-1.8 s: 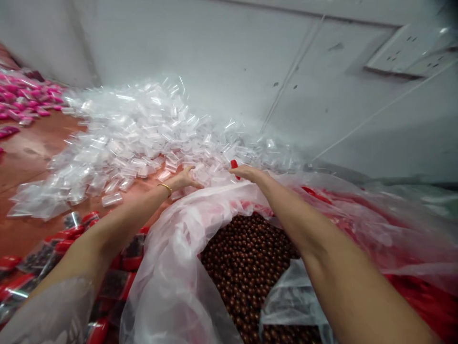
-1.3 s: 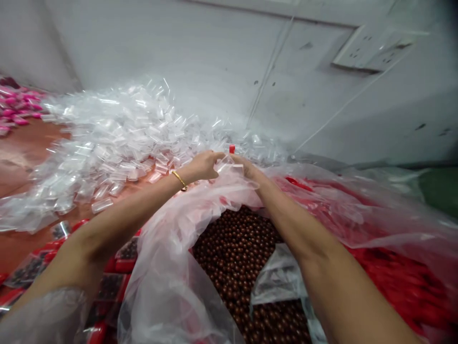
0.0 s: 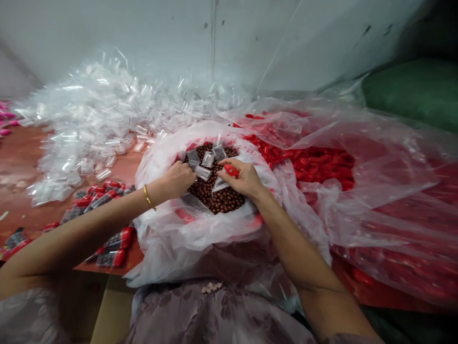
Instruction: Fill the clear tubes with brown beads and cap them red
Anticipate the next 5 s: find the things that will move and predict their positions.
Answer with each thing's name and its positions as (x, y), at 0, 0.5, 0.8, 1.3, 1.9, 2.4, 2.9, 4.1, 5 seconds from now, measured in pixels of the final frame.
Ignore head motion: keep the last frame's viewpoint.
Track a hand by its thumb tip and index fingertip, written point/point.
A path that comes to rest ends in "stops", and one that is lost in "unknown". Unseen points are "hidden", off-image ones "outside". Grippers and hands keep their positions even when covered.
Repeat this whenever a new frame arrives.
red cap: (231, 170) (245, 163) (244, 163) (230, 157) (229, 157) (233, 155) (243, 165) (205, 166) (205, 171)
clear plastic tube: hidden (205, 174) (204, 173) (202, 187) (205, 177) (208, 169) (201, 172) (196, 175) (197, 178)
left hand: (190, 181)/(188, 184) (206, 181)/(207, 182) (211, 184)/(208, 174) (195, 184)/(209, 181) (191, 189)/(187, 190) (216, 177)/(214, 173) (208, 180)/(207, 173) (206, 180)/(203, 178) (209, 185)/(209, 174)
right hand: (219, 172)/(217, 167) (228, 163)/(228, 166) (247, 151)/(233, 165) (229, 161)/(227, 169) (231, 160)/(227, 168) (234, 159)/(231, 168) (231, 165)/(231, 163) (213, 176)/(201, 162) (207, 173)/(204, 169)

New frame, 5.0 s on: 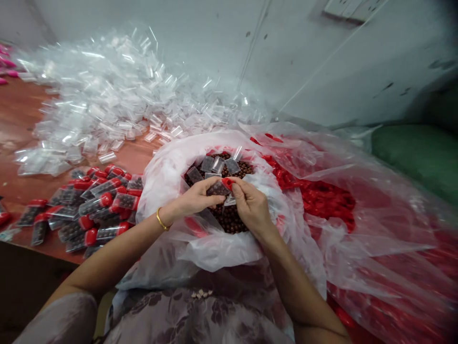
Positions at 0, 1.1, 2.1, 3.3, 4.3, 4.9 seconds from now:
red cap: (227, 183) (225, 190) (229, 202) hidden hidden hidden
clear plastic tube: (218, 189) (217, 195) (219, 202) hidden hidden hidden
clear plastic tube: hidden hidden hidden (217, 182) (231, 178) (223, 186)
left hand: (232, 201)/(229, 187) (227, 207)/(221, 203) (227, 210)/(220, 211) (216, 185)/(210, 179) (241, 190)/(237, 178) (230, 197)/(224, 190)
right hand: (231, 186)/(224, 179) (226, 196)/(217, 184) (250, 172)/(219, 158) (252, 185)/(257, 184) (261, 184)/(259, 183) (246, 191)/(247, 185)

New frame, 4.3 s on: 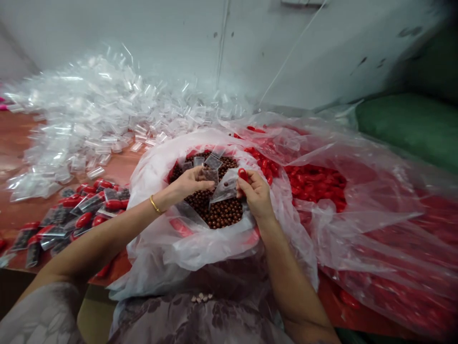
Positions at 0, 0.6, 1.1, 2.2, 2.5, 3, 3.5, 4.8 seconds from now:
red cap: (243, 175) (237, 182) (216, 185) (205, 186) (210, 197) (208, 198) hidden hidden
clear plastic tube: (209, 176) (202, 184) (201, 189) (199, 191) (204, 200) (199, 200) (92, 201) hidden
left hand: (218, 186)/(216, 175) (208, 194)/(206, 188) (206, 198)/(205, 195) (211, 203)/(204, 197) (207, 207)/(202, 204) (206, 204)/(200, 202) (103, 199)/(101, 189) (186, 182)/(193, 180)
right hand: (238, 177)/(239, 176) (226, 186)/(228, 180) (206, 193)/(212, 190) (210, 171)/(203, 184) (208, 159)/(190, 161) (222, 156)/(195, 155) (265, 184)/(268, 184) (238, 182)/(234, 177)

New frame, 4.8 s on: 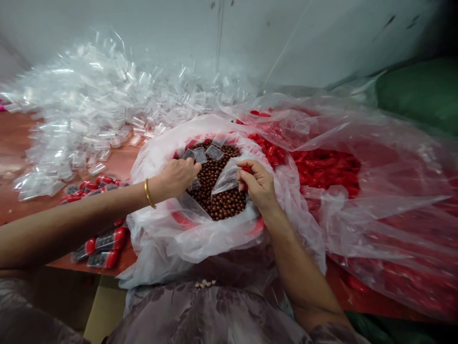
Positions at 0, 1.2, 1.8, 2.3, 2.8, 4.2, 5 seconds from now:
red cap: (245, 170) (249, 169) (248, 185) (249, 192) (225, 174) (208, 181) (195, 186)
clear plastic tube: (193, 183) (211, 167) (195, 175) (202, 181) (201, 182) (199, 186) (185, 192)
left hand: (187, 174)/(194, 172) (212, 174)/(215, 170) (205, 183)/(202, 177) (209, 191)/(206, 187) (208, 192)/(208, 187) (208, 194)/(203, 194) (195, 199)/(188, 196)
right hand: (241, 171)/(236, 166) (244, 171)/(240, 166) (249, 171)/(250, 167) (255, 200)/(255, 202) (223, 180)/(224, 173) (207, 188)/(206, 181) (213, 176)/(201, 155)

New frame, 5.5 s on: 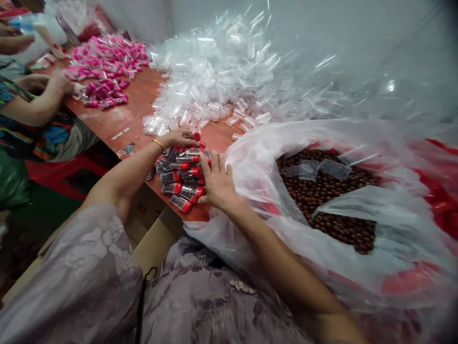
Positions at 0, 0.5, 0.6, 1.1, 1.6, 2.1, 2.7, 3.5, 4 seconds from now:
red cap: (196, 137) (176, 145) (174, 147) hidden hidden hidden hidden hidden hidden
clear plastic tube: (188, 138) (168, 144) (166, 149) hidden hidden hidden hidden hidden hidden
pile of red-capped filled tubes: (182, 175) (179, 176) (179, 176) (175, 174) (174, 175) (174, 174) (173, 174) (167, 168) (172, 166)
open cardboard box: (143, 239) (143, 239) (143, 239) (107, 252) (106, 251) (106, 244) (121, 229) (111, 231) (111, 231)
left hand: (197, 144)/(195, 142) (175, 149)/(175, 138) (166, 147)/(163, 133) (167, 228)/(163, 212) (163, 231)/(166, 218) (161, 251)/(167, 241) (172, 255)/(179, 251) (122, 219)/(124, 221) (138, 140)/(138, 140)
right hand: (199, 199)/(201, 154) (191, 184)/(203, 153) (194, 187)/(205, 156) (186, 208)/(192, 165) (187, 206)/(192, 169) (187, 203)/(191, 169) (186, 196)/(192, 157) (160, 199)/(162, 177) (183, 152)/(195, 141)

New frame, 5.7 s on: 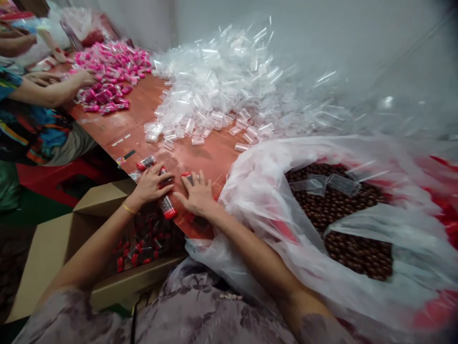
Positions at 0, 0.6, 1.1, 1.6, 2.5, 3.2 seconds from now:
pile of red-capped filled tubes: (166, 186) (141, 251) (141, 251) (141, 251) (141, 251) hidden
clear plastic tube: hidden hidden hidden (337, 189) hidden (368, 204)
red cap: hidden hidden hidden hidden outside (419, 209)
left hand: (172, 186)/(173, 176) (159, 169)/(157, 159) unknown
right hand: (174, 195)/(181, 178) (170, 235)/(176, 197) (231, 244)/(222, 230) (456, 260)/(422, 240) outside (409, 212)/(396, 214)

